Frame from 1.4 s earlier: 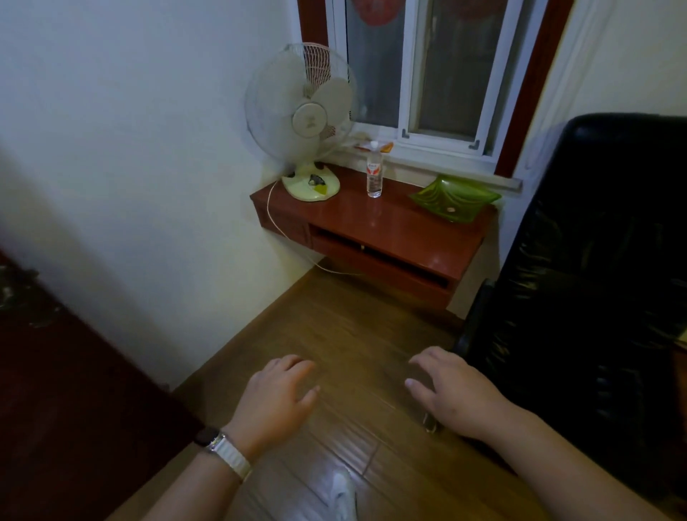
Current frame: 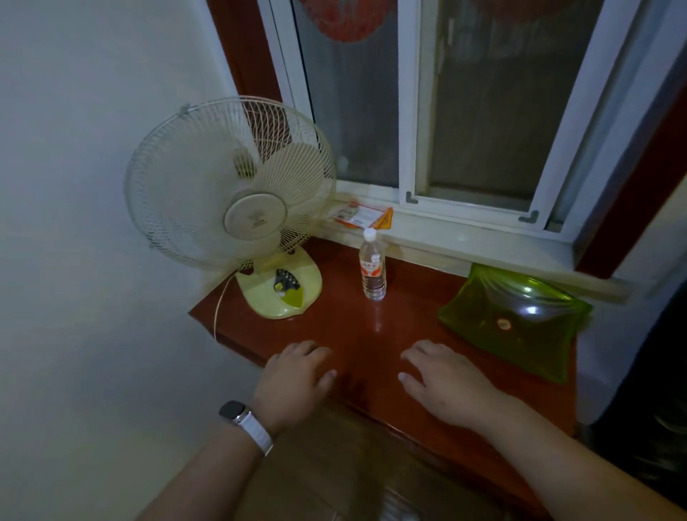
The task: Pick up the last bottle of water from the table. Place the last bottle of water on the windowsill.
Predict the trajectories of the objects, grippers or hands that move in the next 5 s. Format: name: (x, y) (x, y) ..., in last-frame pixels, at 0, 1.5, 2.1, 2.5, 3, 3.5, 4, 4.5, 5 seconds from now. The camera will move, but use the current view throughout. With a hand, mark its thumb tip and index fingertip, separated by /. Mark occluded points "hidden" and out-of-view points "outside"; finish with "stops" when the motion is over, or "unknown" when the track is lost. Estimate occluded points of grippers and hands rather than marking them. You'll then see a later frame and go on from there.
clear water bottle with white cap and red label: (372, 267) (372, 267) (372, 266) (370, 257) (398, 247) (475, 323) outside hidden hidden
left hand: (337, 368)/(334, 346) (367, 280)/(366, 264) (377, 271)/(376, 252) (372, 260)/(372, 241) (393, 249)/(407, 229) (468, 340)/(499, 302) outside unknown
right hand: (398, 371)/(398, 351) (371, 288)/(374, 292) (365, 281)/(368, 276) (360, 283)/(371, 277) (375, 271)/(402, 271) (441, 354)/(474, 347) outside unknown

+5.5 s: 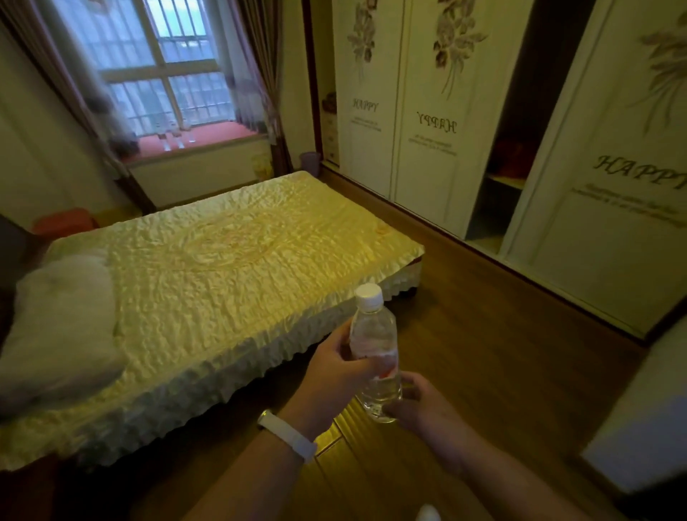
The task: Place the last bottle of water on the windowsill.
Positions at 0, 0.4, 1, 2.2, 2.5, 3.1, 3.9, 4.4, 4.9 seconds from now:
clear water bottle with white cap and red label: (375, 356) (438, 264) (464, 192) (471, 137) (479, 123) (456, 112) (402, 97) (385, 90) (356, 92)
left hand: (394, 361)/(383, 326) (453, 264)/(451, 242) (476, 187)/(471, 175) (478, 131)/(476, 124) (486, 117)/(482, 112) (463, 107)/(458, 104) (408, 93)/(403, 89) (391, 84)/(384, 81) (361, 87)/(355, 83)
right hand: (383, 413)/(383, 380) (434, 312)/(435, 294) (463, 226)/(461, 222) (466, 160)/(467, 159) (476, 144)/(475, 143) (457, 130)/(457, 125) (406, 113)/(401, 112) (388, 104)/(383, 104) (361, 104)/(358, 104)

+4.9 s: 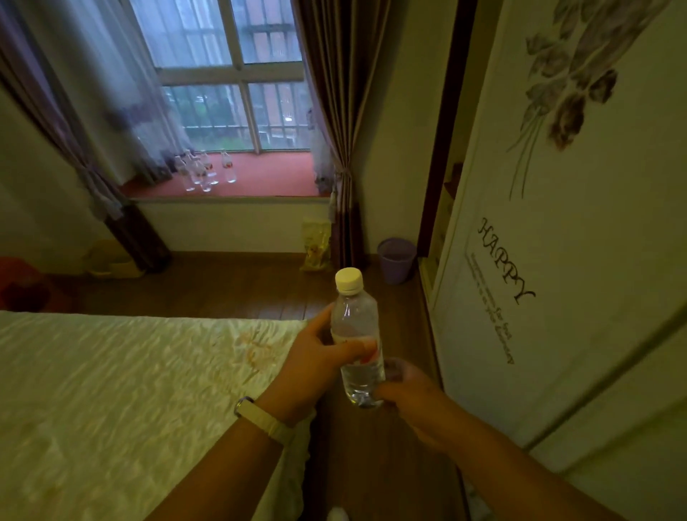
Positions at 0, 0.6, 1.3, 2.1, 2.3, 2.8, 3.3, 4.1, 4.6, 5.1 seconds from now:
clear water bottle with white cap and red label: (357, 339) (318, 228) (335, 160) (275, 139) (256, 138) (238, 139) (230, 125) (205, 132) (213, 148) (220, 166)
left hand: (370, 346)/(362, 307) (324, 222)/(320, 203) (342, 153)/(337, 144) (277, 128)/(273, 127) (259, 128)/(254, 123) (242, 129)/(233, 124) (235, 116)/(226, 112) (208, 127)/(202, 125) (216, 143)/(209, 142) (223, 162)/(215, 160)
right hand: (365, 395)/(371, 364) (325, 268)/(330, 251) (341, 186)/(342, 180) (282, 157)/(284, 156) (266, 157)/(266, 157) (249, 154)/(247, 155) (239, 137)/(236, 140) (210, 142)/(211, 141) (218, 154)/(219, 157) (226, 173)/(226, 174)

